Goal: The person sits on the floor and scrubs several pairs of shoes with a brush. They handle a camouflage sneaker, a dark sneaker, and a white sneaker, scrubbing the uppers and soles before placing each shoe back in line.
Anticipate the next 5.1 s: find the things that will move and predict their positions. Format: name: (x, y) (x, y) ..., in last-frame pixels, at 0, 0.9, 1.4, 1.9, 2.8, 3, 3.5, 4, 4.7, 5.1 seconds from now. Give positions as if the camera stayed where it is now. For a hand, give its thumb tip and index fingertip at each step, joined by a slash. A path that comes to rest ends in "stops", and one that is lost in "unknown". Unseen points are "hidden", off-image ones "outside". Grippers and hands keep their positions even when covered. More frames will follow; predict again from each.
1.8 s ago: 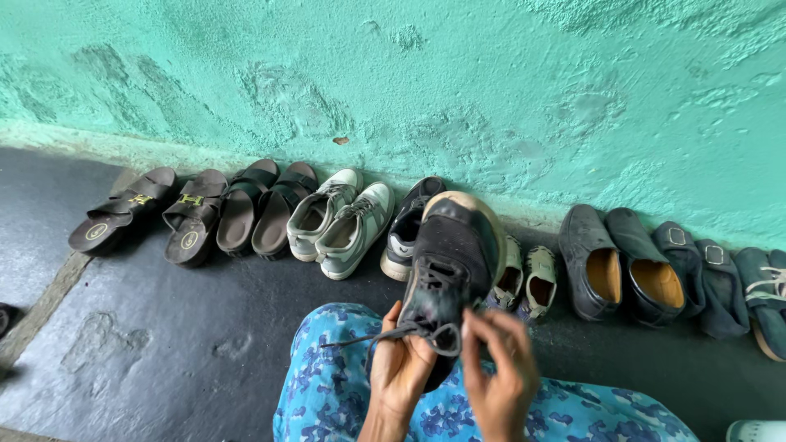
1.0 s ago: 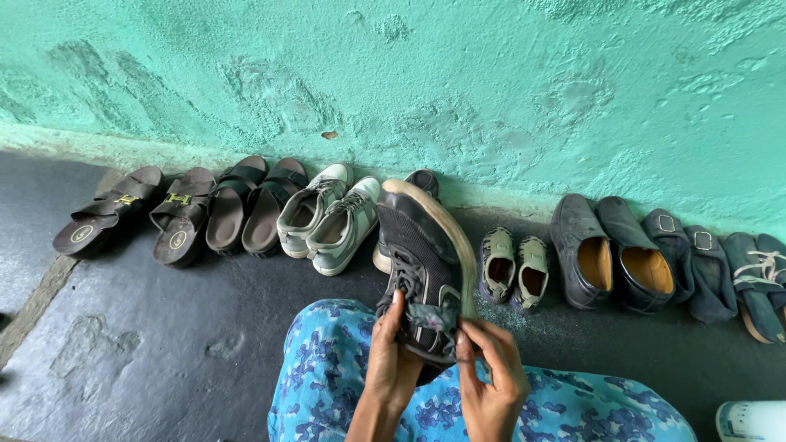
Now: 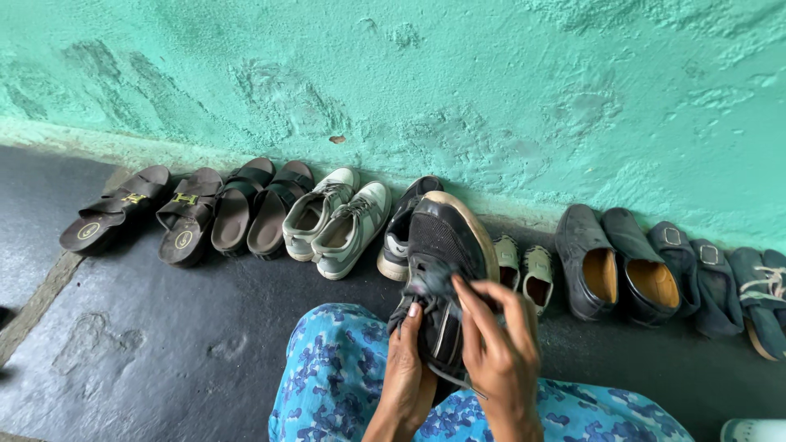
black sneaker with cream sole: (447, 280) (417, 286) (422, 287) (465, 292) (457, 312) (460, 315) (451, 324) (447, 324) (449, 263) (470, 231)
small dark blue-grey rag: (435, 282) (432, 307) (451, 346) (478, 345) (476, 337) (499, 321) (485, 301) (466, 296) (468, 335) (476, 299)
left hand: (412, 308)/(435, 305) (382, 299)/(405, 293) (385, 301)/(415, 297) (457, 329)/(464, 314) (470, 368)/(464, 333) (481, 368)/(476, 327) (479, 379)/(476, 335) (475, 379)/(476, 361) (444, 254)/(452, 256) (436, 238)/(454, 234)
right hand: (465, 306)/(462, 278) (466, 348)/(465, 321) (466, 376)/(478, 359) (479, 356)/(486, 338) (472, 337)/(481, 320) (493, 317)/(507, 301) (485, 319)/(492, 304) (480, 312)/(481, 300) (467, 321)/(470, 315) (469, 287)/(481, 283)

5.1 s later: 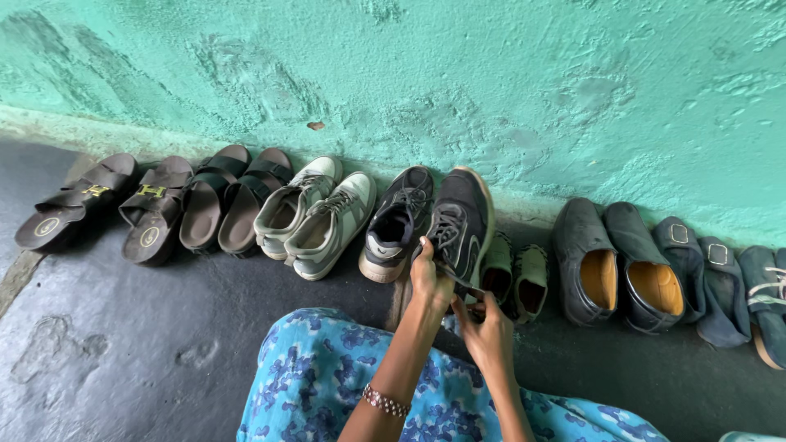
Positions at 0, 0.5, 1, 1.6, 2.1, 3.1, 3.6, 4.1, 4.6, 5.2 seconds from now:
black sneaker with cream sole: (457, 239) (450, 268) (442, 268) (406, 267) stops
black sneaker with cream sole: (398, 223) (398, 223) (396, 234) (389, 260) (396, 275) (404, 283) (411, 292) (415, 296) (410, 294) (456, 297)
small dark blue-grey rag: (462, 313) (454, 327) (445, 328) (452, 343) (444, 333) (413, 314) (401, 294) (405, 297) (414, 352) (442, 362)
left hand: (422, 241)/(442, 236) (413, 255)/(417, 244) (396, 275)/(393, 264) (414, 299)/(407, 292) (365, 267)/(387, 277) (394, 325)/(407, 314) (386, 331)/(406, 324) (385, 330)/(399, 328) (394, 337)/(405, 331) (452, 389)/(450, 375)
right hand: (454, 300)/(468, 295) (460, 301)/(464, 309) (434, 315)/(452, 295) (460, 335)/(475, 322) (443, 358)/(453, 328) (409, 326)/(418, 310) (407, 306)/(406, 284) (415, 316)/(412, 294) (421, 368)/(424, 342) (447, 373)/(443, 345)

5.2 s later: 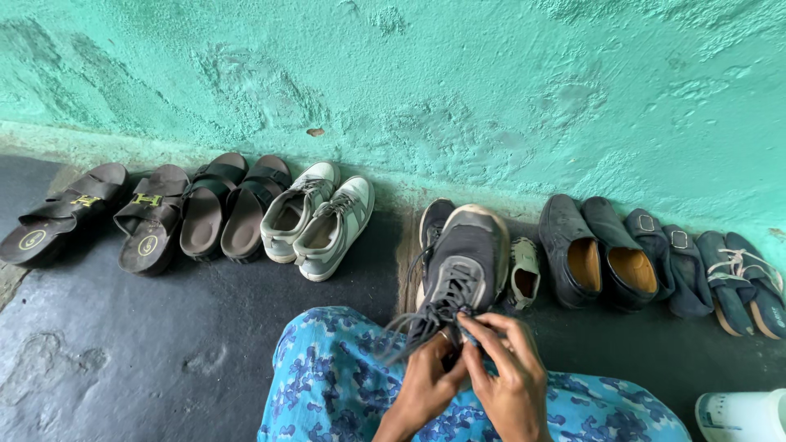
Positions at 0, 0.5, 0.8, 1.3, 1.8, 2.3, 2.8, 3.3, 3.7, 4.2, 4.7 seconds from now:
black sneaker with cream sole: (462, 280) (465, 293) (459, 305) (457, 307) (464, 313) (464, 318) (481, 285) (469, 277) (450, 271) (452, 278) (459, 272)
small dark blue-grey rag: (467, 327) (478, 342) (485, 320) (480, 329) (499, 322) (484, 298) (494, 304) (514, 284) (499, 283) (528, 282) (498, 296)
left hand: (469, 357)/(465, 347) (469, 367)/(460, 364) (471, 370)/(469, 372) (435, 345)/(435, 359) (442, 356)/(450, 357) (459, 379)/(469, 377) (473, 353)/(475, 361) (462, 329)/(462, 341) (450, 318)/(446, 330) (450, 325)/(447, 331) (443, 313)/(452, 311)
right hand: (471, 337)/(468, 311) (478, 343)/(475, 321) (483, 330)/(484, 304) (486, 335)/(485, 316) (499, 328)/(501, 305) (494, 321)/(476, 301) (504, 314)/(488, 295) (539, 292)/(529, 271) (514, 296)/(509, 280) (533, 289)/(530, 269) (512, 306)/(505, 285)

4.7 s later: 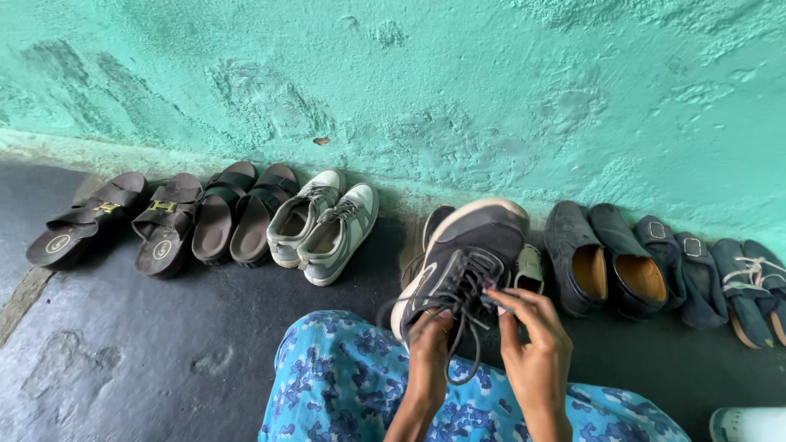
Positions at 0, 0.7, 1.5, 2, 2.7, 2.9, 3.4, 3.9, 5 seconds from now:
black sneaker with cream sole: (459, 275) (437, 300) (436, 298) (428, 297) (453, 295) (440, 296) (438, 306) stops
small dark blue-grey rag: (494, 298) (530, 264) (510, 274) (532, 282) (561, 307) (553, 298) (421, 322) hidden (421, 291)
left hand: (443, 316)/(452, 314) (461, 325)/(461, 322) (454, 329)/(438, 309) (442, 328)/(439, 313) (465, 332)/(460, 311) (458, 332)/(454, 314) (452, 350)/(449, 338) (453, 351)/(452, 344) (443, 348)/(444, 329)
right hand: (508, 308)/(500, 287) (536, 282)/(535, 254) (518, 291)/(509, 268) (524, 290)/(536, 277) (551, 309)/(578, 299) (548, 310)/(574, 301) (440, 349)/(422, 324) (441, 363)/(428, 347) (444, 320)/(412, 291)

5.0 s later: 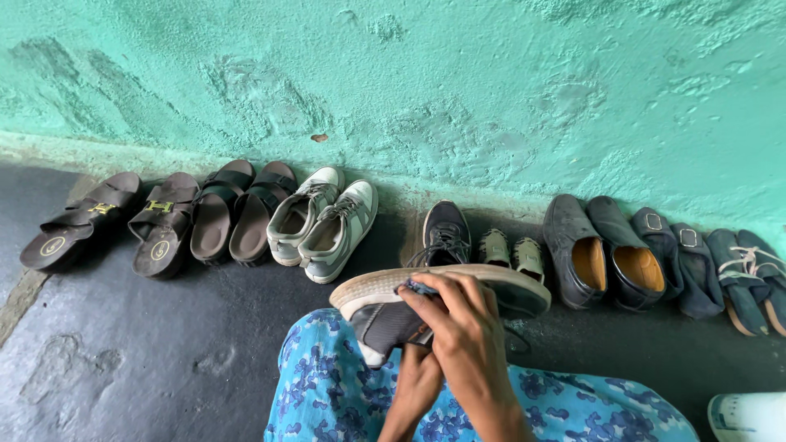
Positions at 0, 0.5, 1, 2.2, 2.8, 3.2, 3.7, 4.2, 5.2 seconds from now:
black sneaker with cream sole: (432, 307) (418, 302) (437, 287) (406, 267) (435, 296) (429, 269) (417, 278) (390, 271) (384, 281)
small dark blue-grey rag: (420, 291) (524, 291) (475, 342) (462, 263) (470, 239) (473, 292) (473, 308) (474, 294) (416, 328)
left hand: (440, 347)/(441, 328) (431, 332)/(422, 310) (406, 318)/(415, 305) (477, 305)/(464, 311) (432, 294)/(446, 316) (393, 279)/(405, 295) (356, 288)/(376, 276) (329, 296)/(349, 280) (344, 295)/(372, 284)
right hand: (444, 320)/(411, 291) (537, 292)/(534, 276) (468, 353)/(476, 328) (449, 267)/(449, 244) (481, 271)/(475, 241) (483, 312)/(479, 291) (478, 332)/(473, 300) (480, 308)/(482, 286) (422, 347)/(423, 325)

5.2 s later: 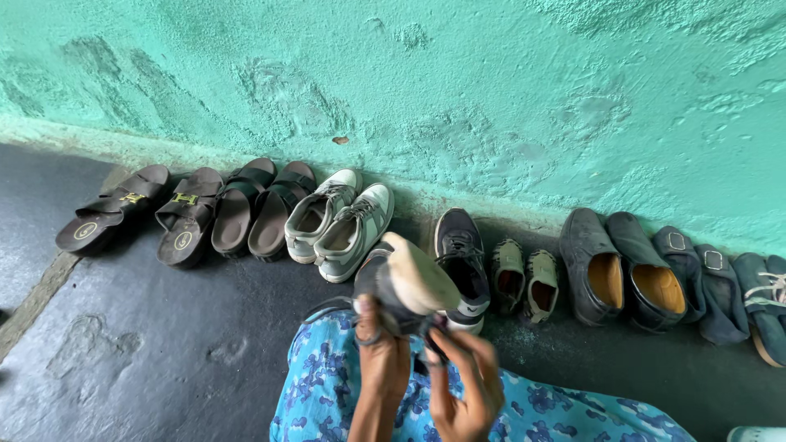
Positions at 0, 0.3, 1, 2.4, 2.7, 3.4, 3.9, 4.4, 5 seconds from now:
black sneaker with cream sole: (403, 285) (407, 286) (441, 292) (421, 246) (416, 241) (416, 241) (416, 241) (416, 241) hidden
white and grey sneaker: (354, 232) (354, 232) (354, 232) (354, 232) (354, 232) (361, 225) (372, 217) (381, 218) (415, 237)
small dark blue-grey rag: (432, 334) (456, 295) (455, 253) (497, 340) (492, 337) (494, 344) (448, 291) (382, 213) (415, 219)
left hand: (363, 297)/(391, 287) (428, 313)/(436, 318) (468, 367)/(461, 351) (414, 283)/(417, 277) (385, 246)/(387, 236) (365, 265)/(347, 234) (381, 257)/(365, 255) (353, 238)/(368, 264) (378, 260)/(399, 284)
right hand: (437, 354)/(439, 332) (462, 314)/(459, 287) (455, 252)/(446, 240) (502, 337)/(499, 330) (503, 333)/(498, 329) (505, 338)/(502, 336) (461, 289)/(457, 285) (395, 224)/(384, 206) (426, 237)/(419, 223)

